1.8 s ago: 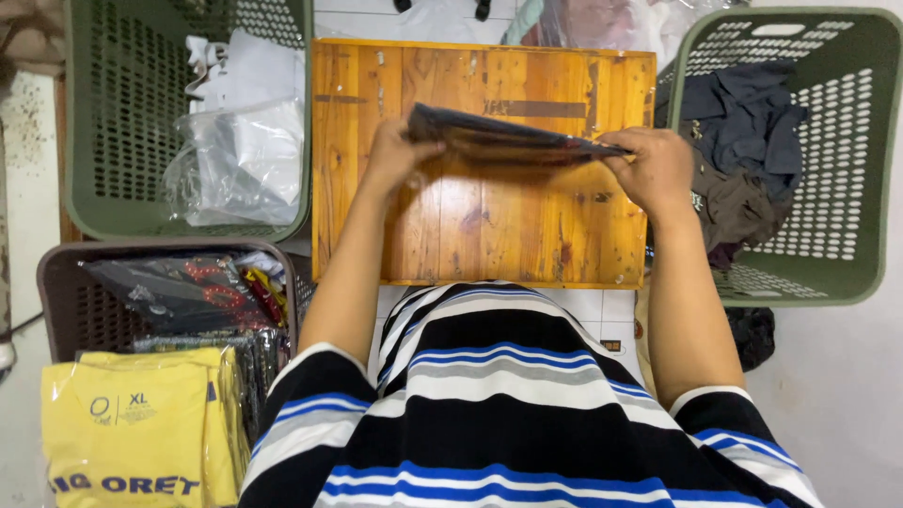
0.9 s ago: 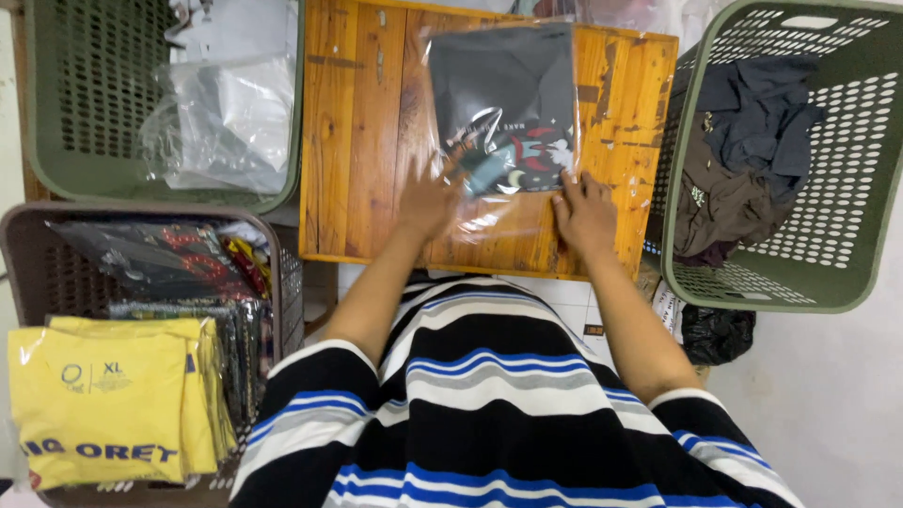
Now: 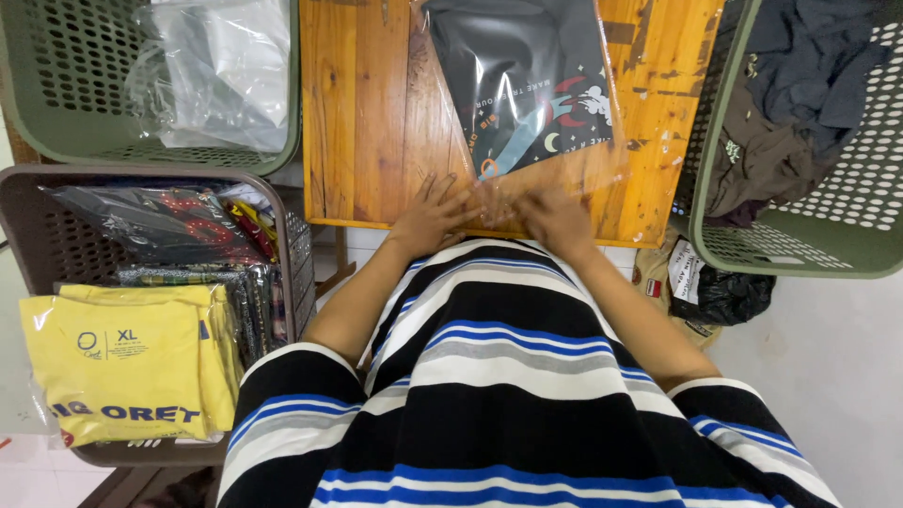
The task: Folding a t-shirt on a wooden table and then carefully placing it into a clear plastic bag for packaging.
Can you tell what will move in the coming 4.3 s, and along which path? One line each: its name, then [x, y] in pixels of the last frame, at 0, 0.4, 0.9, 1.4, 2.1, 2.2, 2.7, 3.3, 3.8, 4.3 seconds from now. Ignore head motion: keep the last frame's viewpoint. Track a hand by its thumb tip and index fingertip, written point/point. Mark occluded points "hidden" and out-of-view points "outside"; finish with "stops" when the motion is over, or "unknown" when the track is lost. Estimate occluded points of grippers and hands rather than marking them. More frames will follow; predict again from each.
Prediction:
black printed t-shirt in clear plastic bag: [522, 85] [528, 99] [531, 100] [531, 99] [531, 110] [531, 110] [530, 112] [531, 112] [532, 112] [531, 101]
right hand: [527, 211]/[520, 200] [490, 236]/[482, 213] [498, 238]/[488, 222] [503, 241]/[491, 222] [492, 234]/[492, 229] [491, 233]/[492, 228] [495, 234]/[499, 228] [493, 229]/[495, 225] [497, 234]/[502, 230] [633, 225]/[633, 225]

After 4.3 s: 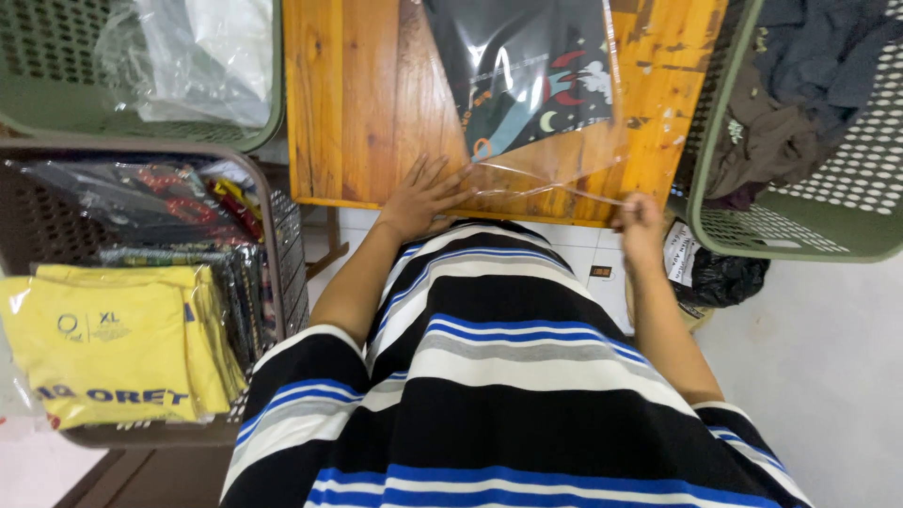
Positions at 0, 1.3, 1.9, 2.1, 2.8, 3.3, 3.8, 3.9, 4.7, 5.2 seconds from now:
black printed t-shirt in clear plastic bag: [523, 73] [498, 72] [500, 74] [500, 71] [500, 65] [501, 65] [503, 57] [501, 57] [497, 56] [494, 53]
left hand: [458, 215]/[478, 191] [397, 159]/[397, 157] [408, 167]/[402, 155] [409, 164]/[412, 156] [407, 157]/[406, 151] [405, 151]/[403, 147] [408, 145]/[400, 138] [408, 144]/[400, 138] [406, 146]/[398, 141] [399, 150]/[393, 144]
right hand: [627, 207]/[626, 207] [559, 181]/[556, 178] [569, 176]/[576, 166] [568, 173]/[568, 164] [577, 179]/[574, 168] [557, 177]/[561, 173] [562, 158]/[564, 157] stops

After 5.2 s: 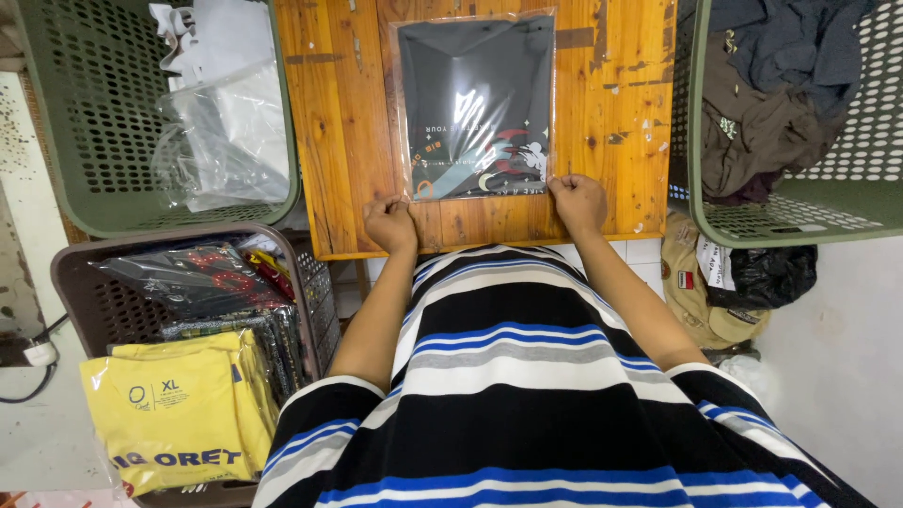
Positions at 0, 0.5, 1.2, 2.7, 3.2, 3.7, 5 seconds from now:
black printed t-shirt in clear plastic bag: [474, 106] [479, 110] [476, 108] [480, 126] [478, 135] stops
left hand: [406, 202]/[399, 198] [482, 188]/[479, 153] [460, 173]/[432, 143] [463, 201]/[435, 165] [481, 176]/[467, 135] [484, 173]/[466, 130] [479, 122]/[460, 75]
right hand: [552, 185]/[554, 189] [501, 195]/[506, 168] [507, 200]/[526, 151] [513, 211]/[527, 169] [484, 173]/[487, 131] [484, 174]/[488, 127] [477, 122]/[481, 71]

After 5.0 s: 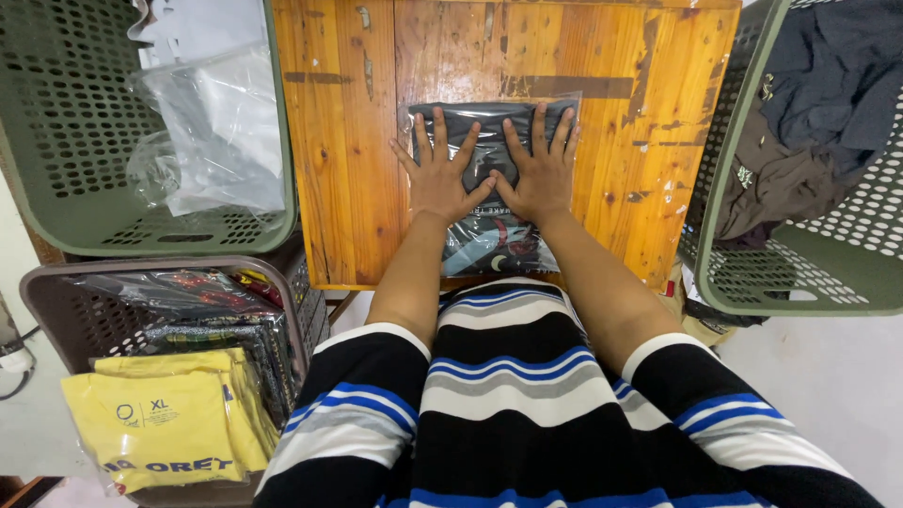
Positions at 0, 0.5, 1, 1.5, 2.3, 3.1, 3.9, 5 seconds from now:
black printed t-shirt in clear plastic bag: [491, 186] [491, 186] [491, 186] [490, 182] [535, 200] [507, 224] [332, 300] [164, 290]
left hand: [495, 179]/[480, 124] [495, 180]/[478, 125] [421, 231]/[389, 199] [427, 232]/[405, 221] [447, 233]/[424, 205] [452, 240]/[450, 231] [269, 388]/[267, 370] [233, 325]/[241, 317]
right hand: [492, 172]/[504, 120] [494, 171]/[502, 120] [507, 255]/[504, 218] [485, 290]/[478, 260] [614, 226]/[638, 208] [578, 236]/[579, 233] [367, 321]/[357, 300] [55, 362]/[45, 355]

